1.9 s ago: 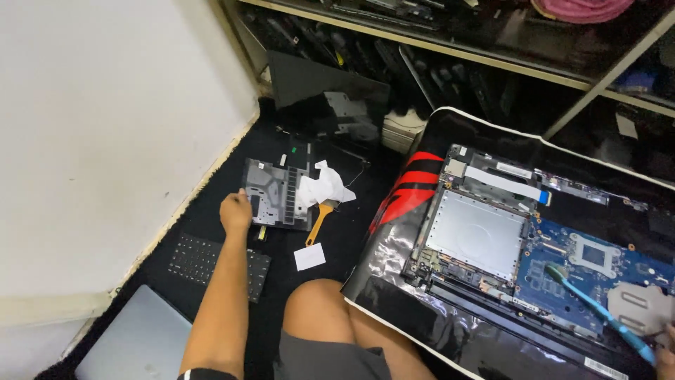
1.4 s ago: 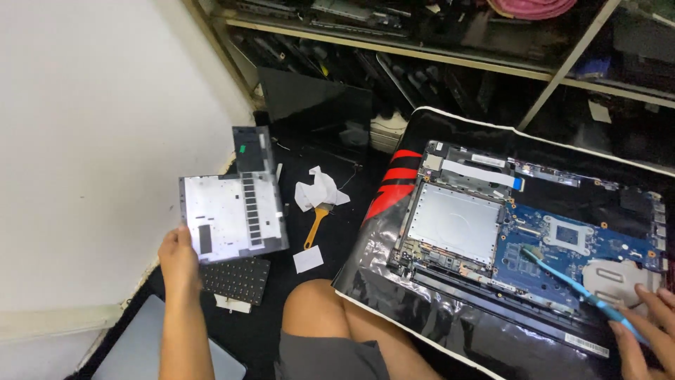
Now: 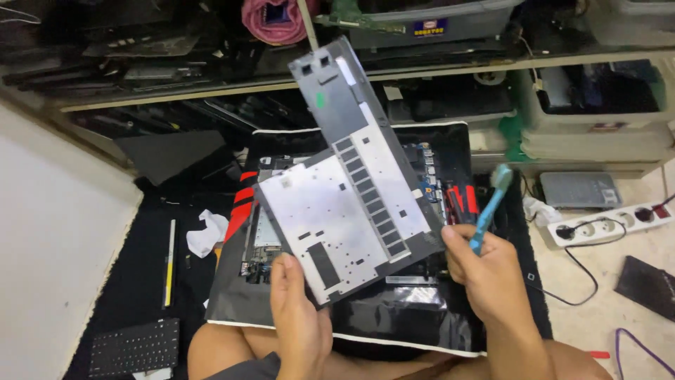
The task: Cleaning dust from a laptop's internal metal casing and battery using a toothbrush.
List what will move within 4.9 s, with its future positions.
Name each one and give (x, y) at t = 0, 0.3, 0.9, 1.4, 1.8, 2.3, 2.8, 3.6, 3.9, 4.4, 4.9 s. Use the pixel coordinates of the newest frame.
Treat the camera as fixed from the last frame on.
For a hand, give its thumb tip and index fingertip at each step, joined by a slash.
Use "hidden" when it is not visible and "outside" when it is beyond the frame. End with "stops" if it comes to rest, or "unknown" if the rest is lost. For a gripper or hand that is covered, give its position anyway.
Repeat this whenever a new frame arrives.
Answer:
black and silver laptop bottom cover: (346, 193) (353, 209) (327, 213) (305, 209) (304, 206) (308, 210) (308, 210) (311, 201) (315, 194) (325, 190) (319, 190)
blue toothbrush: (487, 214) (496, 213) (456, 212) (429, 242) (431, 225) (466, 209) (442, 224) (427, 240) (406, 262) (385, 276) (416, 244)
left hand: (287, 262)/(305, 259) (285, 261)/(314, 238) (244, 264)/(284, 246) (265, 254)/(282, 242) (269, 253)/(281, 239) (264, 253)/(274, 240) (266, 253)/(277, 238) (270, 246)/(280, 230) (277, 240)/(285, 223) (285, 240)/(300, 225) (288, 233)/(302, 211)
right hand: (450, 235)/(443, 240) (460, 232)/(451, 238) (459, 242)/(466, 225) (448, 265)/(438, 239) (456, 255)/(440, 225) (486, 232)/(479, 211) (465, 247)/(453, 226) (443, 261)/(430, 240) (432, 279)/(412, 263) (411, 296)/(386, 278) (427, 261)/(416, 256)

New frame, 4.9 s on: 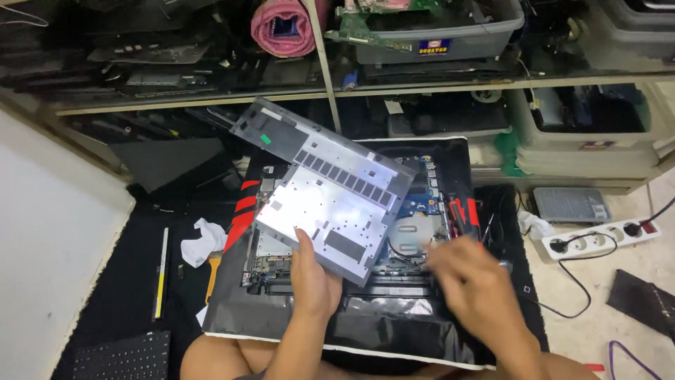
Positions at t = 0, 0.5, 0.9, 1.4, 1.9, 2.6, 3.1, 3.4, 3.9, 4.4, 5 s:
black and silver laptop bottom cover: (329, 194) (323, 188) (318, 189) (321, 192) (331, 199) (333, 205) (329, 206) (334, 199) (341, 201) (360, 201) (375, 212)
blue toothbrush: (430, 251) (441, 245) (402, 295) (415, 279) (449, 233) (440, 258) (486, 222) (411, 285) (434, 241) (428, 236) (424, 232)
left hand: (297, 236)/(310, 215) (292, 234)/(303, 211) (290, 232)/(300, 210) (291, 237)/(301, 212) (295, 247)/(307, 225) (294, 257)/(306, 236) (293, 260)/(306, 241) (299, 251)/(311, 230) (292, 252)/(321, 228) (300, 252)/(332, 219) (319, 253)/(357, 232)
right hand: (438, 269)/(428, 264) (459, 267)/(449, 246) (427, 306)/(407, 294) (441, 297)/(420, 286) (470, 263)/(455, 236) (461, 277)/(444, 255) (503, 246)/(500, 224) (439, 306)/(411, 285) (454, 269)/(438, 245) (449, 263)/(442, 239) (438, 255)/(433, 237)

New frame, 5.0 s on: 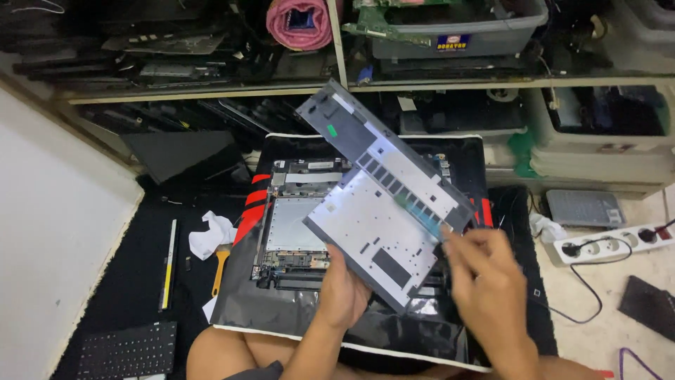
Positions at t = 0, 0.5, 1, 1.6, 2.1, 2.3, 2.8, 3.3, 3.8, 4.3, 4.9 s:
black and silver laptop bottom cover: (384, 207) (391, 215) (402, 215) (419, 220) (418, 221) (415, 218) (406, 222) (399, 225) (398, 233) (397, 213) (409, 222)
blue toothbrush: (435, 228) (437, 250) (406, 245) (404, 231) (436, 216) (425, 249) (433, 254) (479, 273) (478, 224) (452, 244) (385, 272)
left hand: (327, 246)/(365, 227) (333, 253)/(371, 233) (352, 265)/(385, 260) (371, 268)/(391, 276) (370, 268)/(391, 274) (366, 267)/(384, 268) (355, 261)/(376, 254) (348, 257)/(366, 247) (273, 239)/(337, 221) (389, 278)/(395, 251) (358, 288)/(394, 270)
right hand: (449, 251)/(444, 233) (454, 266)/(436, 246) (433, 273)/(415, 252) (427, 257)/(414, 237) (455, 240)/(449, 219) (444, 265)/(427, 243) (460, 278)/(442, 257) (493, 290)/(473, 281) (464, 256)/(451, 251) (444, 266)/(444, 259) (430, 307)/(397, 267)

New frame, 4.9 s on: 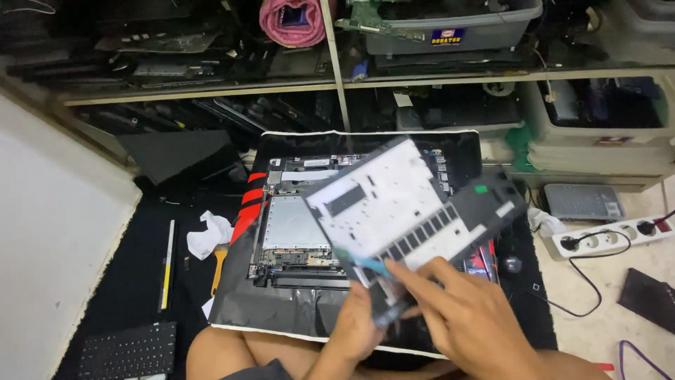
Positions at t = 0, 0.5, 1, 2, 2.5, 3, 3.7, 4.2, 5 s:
black and silver laptop bottom cover: (404, 217) (336, 195) (335, 197) (341, 206) (338, 221) (326, 226) (311, 212) (309, 217) (306, 200)
blue toothbrush: (380, 267) (433, 257) (409, 260) (458, 222) (455, 215) (432, 232) (412, 259) (462, 225) (477, 223)
left hand: (354, 284)/(391, 265) (295, 257)/(326, 217) (291, 261)/(321, 234) (281, 264)/(309, 236) (278, 275)/(306, 254) (262, 278)/(280, 255) (261, 276)/(283, 251) (244, 274)/(268, 250) (350, 248)/(356, 228)
right hand: (425, 301)/(391, 262) (461, 279)/(431, 259) (447, 285)/(412, 263) (474, 246)/(454, 218) (478, 244)/(465, 214) (463, 259)/(439, 229) (449, 288)/(417, 262) (488, 252)/(471, 229) (450, 247)/(446, 254)

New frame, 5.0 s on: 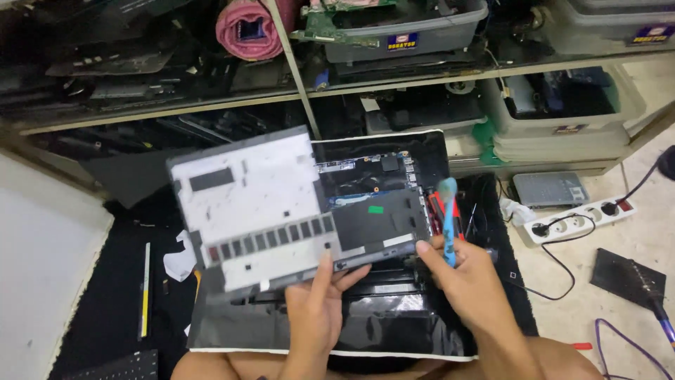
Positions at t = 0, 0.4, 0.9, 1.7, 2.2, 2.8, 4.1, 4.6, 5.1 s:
black and silver laptop bottom cover: (278, 216) (275, 218) (256, 219) (255, 221) (243, 225) (254, 229) (249, 242) (223, 254) (237, 248)
blue toothbrush: (448, 224) (391, 265) (441, 249) (437, 244) (425, 249) (406, 245) (395, 244) (389, 253) (356, 278)
left hand: (326, 261)/(331, 239) (334, 261)/(335, 242) (307, 261)/(308, 239) (297, 260)/(299, 234) (296, 268)/(286, 239) (305, 270)/(292, 239) (314, 271)/(294, 243) (300, 268)/(288, 241) (305, 272)/(301, 251)
right hand: (425, 249)/(422, 256) (403, 273)/(408, 261) (455, 256)/(459, 246) (449, 254)/(453, 244) (438, 261)/(434, 245) (418, 258)/(420, 244) (402, 268)/(402, 254) (396, 273)/(396, 261) (377, 301)/(369, 289)

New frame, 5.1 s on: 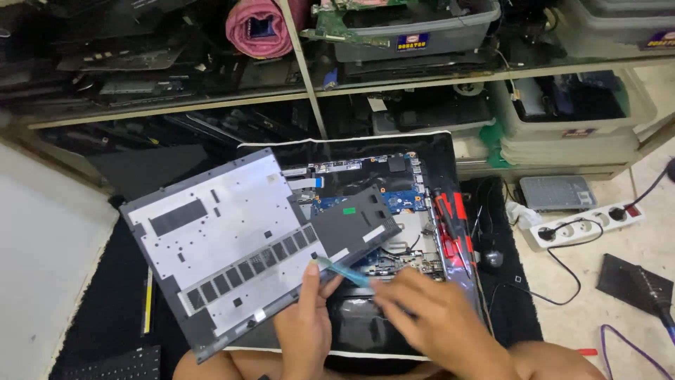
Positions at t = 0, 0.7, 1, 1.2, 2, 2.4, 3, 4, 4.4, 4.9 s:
black and silver laptop bottom cover: (244, 247) (241, 252) (245, 253) (225, 251) (245, 257) (240, 268) (250, 265) (222, 256) (255, 250) (240, 247)
blue toothbrush: (363, 281) (408, 249) (405, 254) (408, 258) (400, 242) (397, 240) (400, 237) (427, 232) (412, 245) (409, 254)
left hand: (311, 273)/(306, 252) (309, 274)/(294, 248) (311, 277)/(293, 250) (298, 271)/(283, 247) (308, 289)/(292, 261) (318, 294)/(302, 266) (323, 293)/(314, 269) (292, 284)/(272, 253) (296, 286)/(295, 261) (290, 279)/(281, 252)
right hand: (383, 304)/(375, 292) (414, 269)/(416, 260) (413, 276)/(416, 267) (417, 282)/(416, 265) (415, 269)/(409, 244) (403, 264)/(404, 249) (406, 261)/(407, 245) (435, 257)/(439, 246) (417, 267)/(412, 242) (419, 279)/(417, 266)

